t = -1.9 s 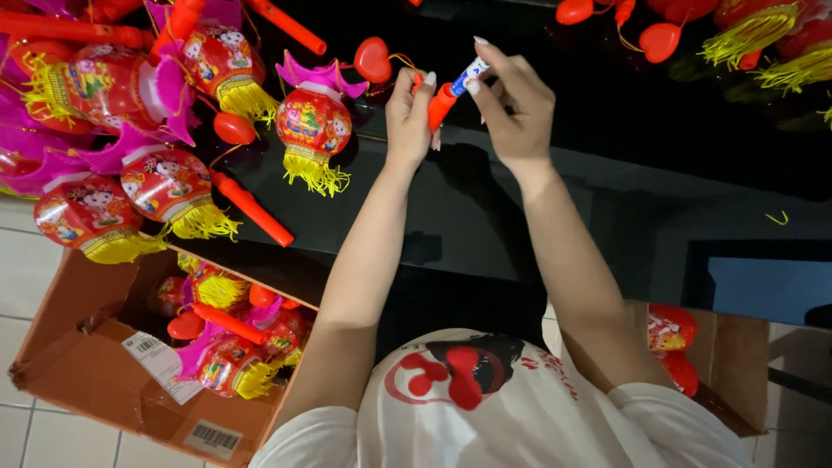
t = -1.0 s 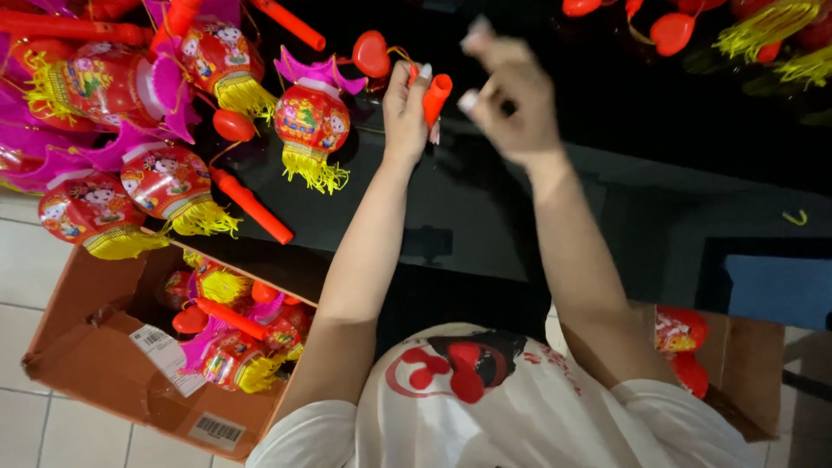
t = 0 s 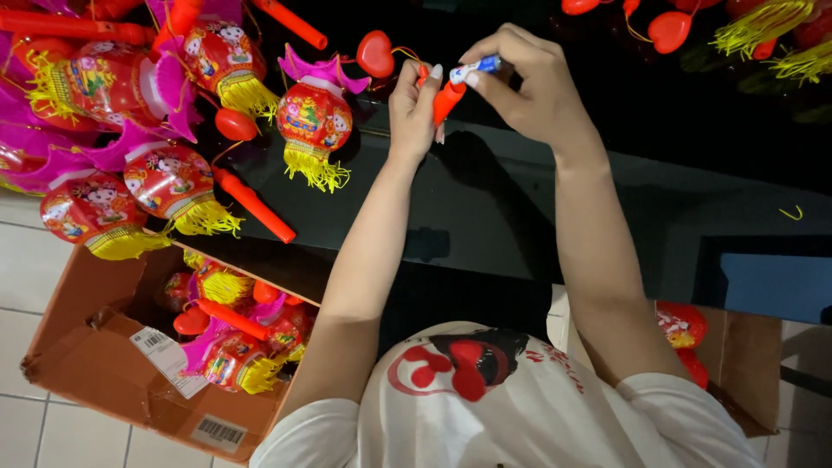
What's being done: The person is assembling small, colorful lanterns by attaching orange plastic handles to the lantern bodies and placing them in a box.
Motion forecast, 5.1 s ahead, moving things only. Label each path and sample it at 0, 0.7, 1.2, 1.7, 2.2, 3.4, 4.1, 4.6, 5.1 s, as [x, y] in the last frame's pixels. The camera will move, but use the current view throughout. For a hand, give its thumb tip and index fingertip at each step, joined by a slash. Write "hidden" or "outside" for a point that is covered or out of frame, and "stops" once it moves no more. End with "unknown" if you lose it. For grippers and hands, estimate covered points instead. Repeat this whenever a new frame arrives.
blue and white battery: [474, 69] [445, 67] [436, 71] hidden hidden hidden hidden hidden hidden
left hand: [438, 68]/[433, 88] [426, 60]/[427, 78] [402, 51]/[411, 54] [429, 59]/[434, 48] [435, 68]/[446, 46] [429, 69]/[447, 49] [436, 73]/[444, 53] stops
right hand: [468, 72]/[464, 66] [444, 106]/[448, 57] [447, 108]/[437, 93] [448, 105]/[454, 84] [467, 81]/[452, 97] [465, 91]/[447, 130] [448, 99]/[437, 91] [450, 94]/[438, 110] [450, 93]/[438, 114]

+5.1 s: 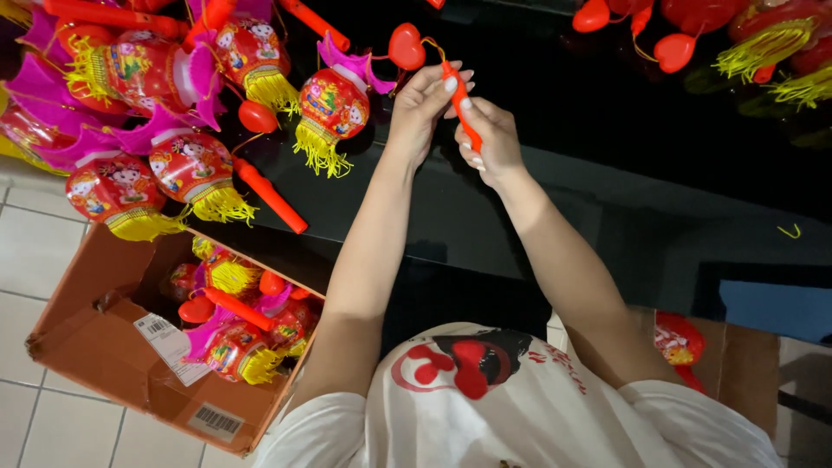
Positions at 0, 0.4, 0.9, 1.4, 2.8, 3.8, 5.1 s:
red lantern with pink top and yellow tassel: [334, 105] [331, 98] [382, 101] [411, 111] [432, 201] [394, 127] [337, 108]
orange plastic handle tube: [465, 116] [484, 111] [515, 119] [478, 121] [490, 177] [445, 137] [454, 106]
left hand: [454, 83]/[459, 65] [419, 100]/[384, 57] [398, 139]/[349, 87] [409, 136]/[383, 86] [413, 216]/[429, 216] [389, 131]/[382, 119] [436, 86]/[448, 73]
right hand: [464, 98]/[452, 117] [490, 93]/[466, 88] [527, 116]/[484, 66] [485, 106]/[454, 90] [484, 221]/[474, 235] [455, 116]/[436, 107] [470, 119]/[460, 132]

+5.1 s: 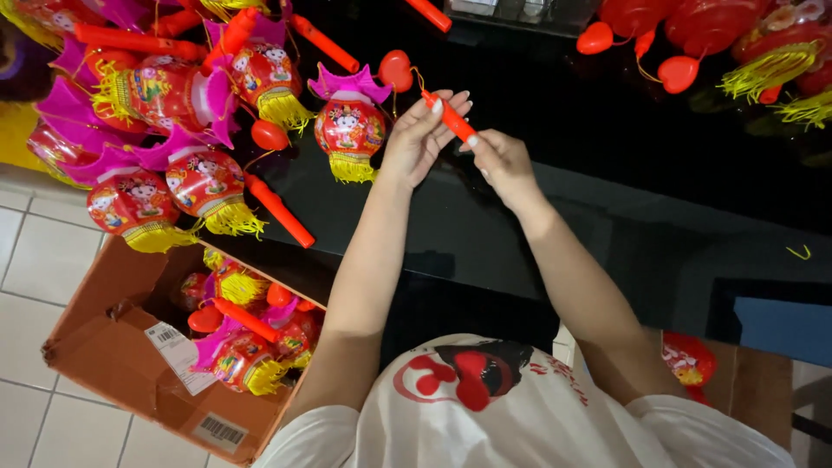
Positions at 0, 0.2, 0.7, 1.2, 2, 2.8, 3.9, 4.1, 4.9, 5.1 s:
orange plastic handle tube: [458, 125] [457, 126] [463, 125] [462, 123] [465, 123] [459, 118] [450, 117] [446, 115] [456, 118] [443, 106]
left hand: [440, 106]/[452, 93] [435, 107]/[447, 92] [426, 101]/[436, 85] [423, 99]/[435, 85] [424, 96]/[436, 80] [422, 89]/[433, 76] [428, 81]/[440, 79] [429, 87]/[439, 79] [423, 81]/[436, 74] [419, 79]/[432, 72]
right hand: [472, 138]/[463, 150] [478, 131]/[473, 153] [481, 133]/[471, 120] [485, 132]/[475, 148] [478, 136]/[477, 122] [467, 132]/[474, 121] [454, 126]/[456, 112] [456, 125]/[451, 121] [456, 124]/[461, 99] [462, 118]/[458, 130]

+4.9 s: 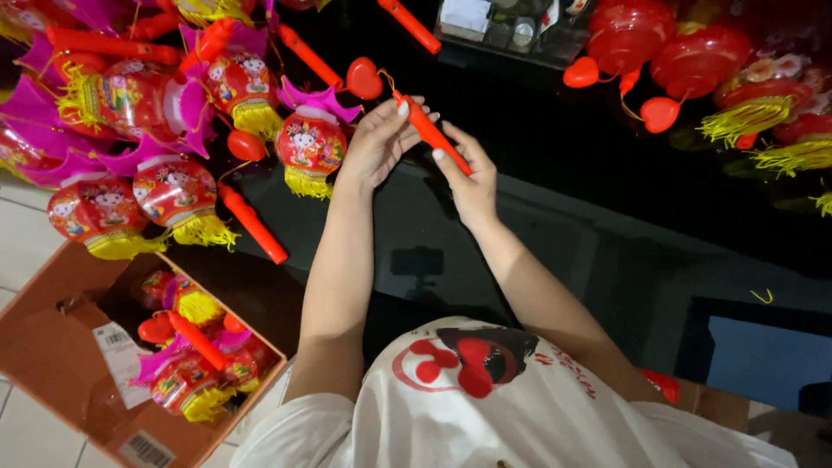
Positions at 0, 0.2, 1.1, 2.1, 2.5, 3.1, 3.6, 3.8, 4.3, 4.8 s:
orange plastic handle tube: [439, 142] [427, 129] [415, 138] [437, 123] [440, 118] [438, 156] [436, 153] [434, 153] [443, 146] [438, 142]
blue and white battery: hidden hidden [397, 136] [425, 132] [432, 126] stops
left hand: [408, 104]/[422, 96] [403, 101]/[417, 94] [393, 96]/[412, 101] [388, 99]/[407, 97] [402, 107]/[404, 100] [402, 112]/[406, 110] [403, 112]/[413, 97] [404, 114]/[414, 96] [405, 118]/[414, 92] [403, 112]/[407, 85]
right hand: [439, 147]/[445, 124] [446, 142]/[442, 152] [399, 150]/[405, 140] [424, 143]/[432, 117] [428, 134]/[435, 101] [436, 165]/[440, 160] [434, 166]/[446, 162] [432, 167]/[444, 162] [450, 157]/[455, 154] [442, 157]/[451, 150]

